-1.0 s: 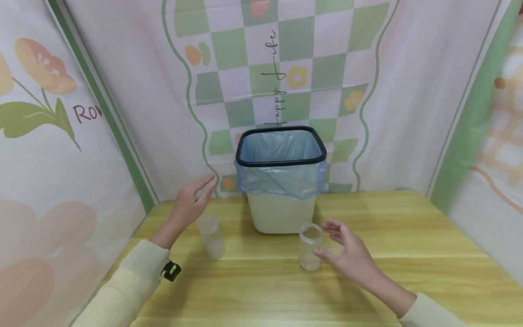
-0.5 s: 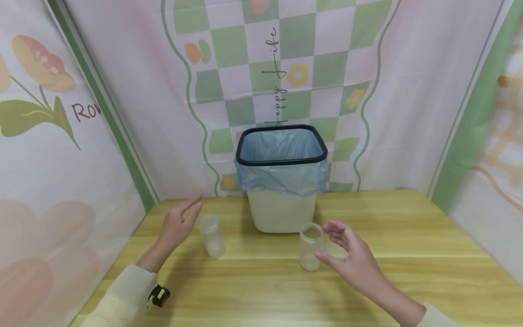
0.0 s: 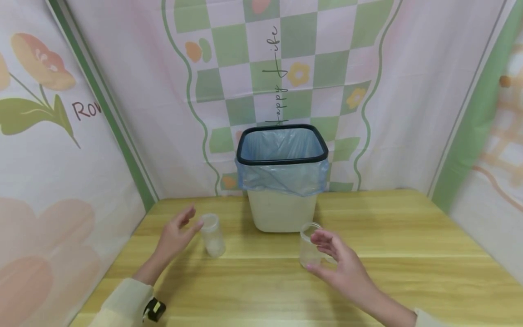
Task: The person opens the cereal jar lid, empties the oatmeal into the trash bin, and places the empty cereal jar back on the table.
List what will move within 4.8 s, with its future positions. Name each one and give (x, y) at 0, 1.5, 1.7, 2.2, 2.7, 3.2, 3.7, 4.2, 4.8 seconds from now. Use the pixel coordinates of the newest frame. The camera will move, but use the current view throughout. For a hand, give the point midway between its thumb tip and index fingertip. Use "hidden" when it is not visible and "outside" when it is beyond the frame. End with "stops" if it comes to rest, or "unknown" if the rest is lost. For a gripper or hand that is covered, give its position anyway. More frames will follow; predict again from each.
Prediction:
clear plastic jar with oatmeal: (212, 236) (213, 237) (214, 239) (223, 244) (234, 254) (245, 263) (258, 270) (266, 274) (269, 279)
round translucent jar lid: (208, 221) (209, 222) (212, 222) (225, 227) (238, 238) (253, 247) (268, 256) (280, 260) (285, 264)
left hand: (209, 215) (224, 232) (225, 233) (235, 240) (247, 250) (259, 260) (272, 267) (281, 272) (286, 277)
right hand: (320, 249) (295, 268) (294, 269) (292, 269) stops

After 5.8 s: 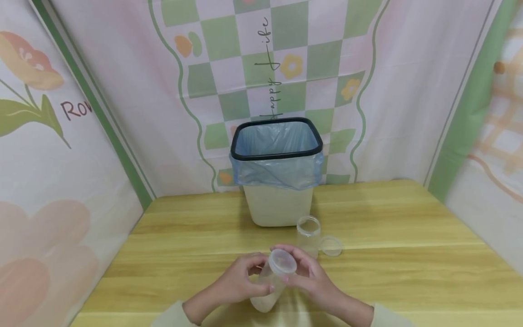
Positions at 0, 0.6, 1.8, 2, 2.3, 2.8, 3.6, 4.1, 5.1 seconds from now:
clear plastic jar with oatmeal: (270, 282) (273, 270) (275, 276) (275, 276) (275, 277) (271, 265) (273, 267) (270, 271) (271, 265)
round translucent jar lid: (283, 262) (282, 252) (284, 256) (284, 256) (283, 256) (280, 247) (282, 251) (279, 250) (277, 245)
left hand: (287, 278) (288, 266) (290, 271) (290, 271) (290, 272) (286, 261) (288, 264) (286, 266) (287, 260)
right hand: (289, 261) (296, 251) (292, 257) (292, 256) (292, 256) (293, 251) (291, 253) (288, 252) (291, 248)

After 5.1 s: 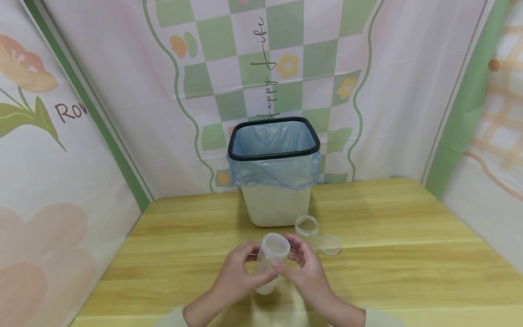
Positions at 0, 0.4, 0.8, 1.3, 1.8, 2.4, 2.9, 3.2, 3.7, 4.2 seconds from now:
clear plastic jar with oatmeal: (270, 265) (272, 268) (271, 269) (271, 270) (271, 276) (270, 270) (271, 270) (272, 272) (272, 275) (273, 277)
round translucent jar lid: (275, 245) (280, 249) (280, 251) (279, 252) (279, 254) (277, 249) (280, 251) stops
left hand: (285, 260) (287, 264) (287, 266) (286, 266) (286, 271) (285, 266) (287, 267) (287, 269) stops

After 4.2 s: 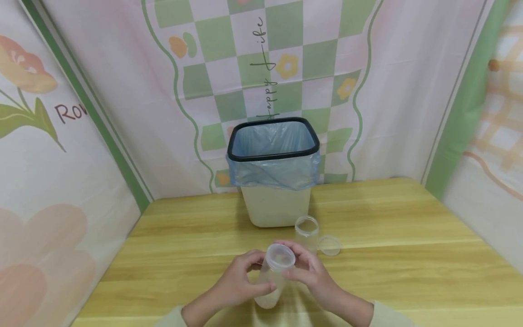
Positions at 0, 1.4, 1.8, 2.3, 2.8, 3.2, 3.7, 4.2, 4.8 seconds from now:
round translucent jar lid: (281, 255) (282, 254) (281, 253) (279, 254) (277, 250) (278, 249) (279, 252) (279, 248) (287, 242)
right hand: (289, 256) (289, 255) (287, 256) (287, 255) (291, 250) (287, 252) (285, 253) (286, 250) (296, 242)

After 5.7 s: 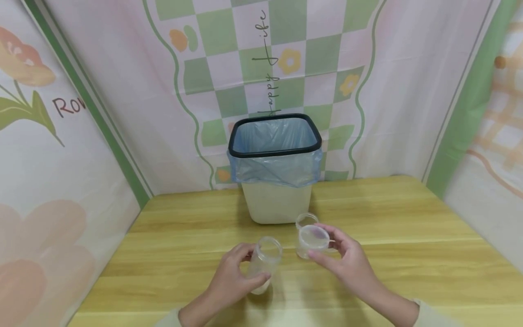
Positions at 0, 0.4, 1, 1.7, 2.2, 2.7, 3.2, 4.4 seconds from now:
clear plastic jar with oatmeal: (264, 265) (264, 265) (266, 268) (269, 269) (271, 272) stops
round translucent jar lid: (314, 237) (323, 238) (331, 242) (335, 247) (334, 253) (332, 258) (331, 263) (327, 265)
right hand: (322, 239) (330, 240) (338, 246) (343, 253) (343, 259) (339, 261) (336, 265) (333, 268)

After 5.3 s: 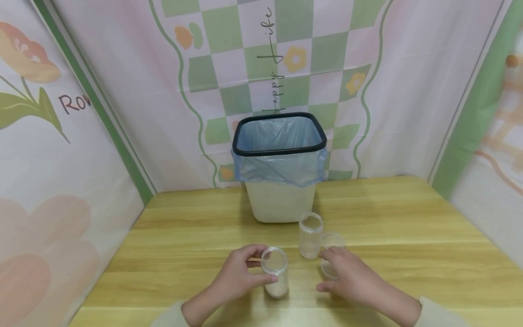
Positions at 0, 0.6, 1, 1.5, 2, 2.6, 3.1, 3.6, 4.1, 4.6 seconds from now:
clear plastic jar with oatmeal: (276, 272) (279, 271) (282, 271) (286, 270) (285, 268) (285, 268) (288, 269) (291, 268) (294, 267) (295, 267)
left hand: (286, 265) (284, 260) (285, 261) (287, 261) (286, 260) (286, 260) (279, 252) (265, 223) (251, 180) (256, 154)
right hand: (328, 271) (313, 266) (306, 266) (297, 270) (295, 269) (295, 268) (297, 268) (300, 268) stops

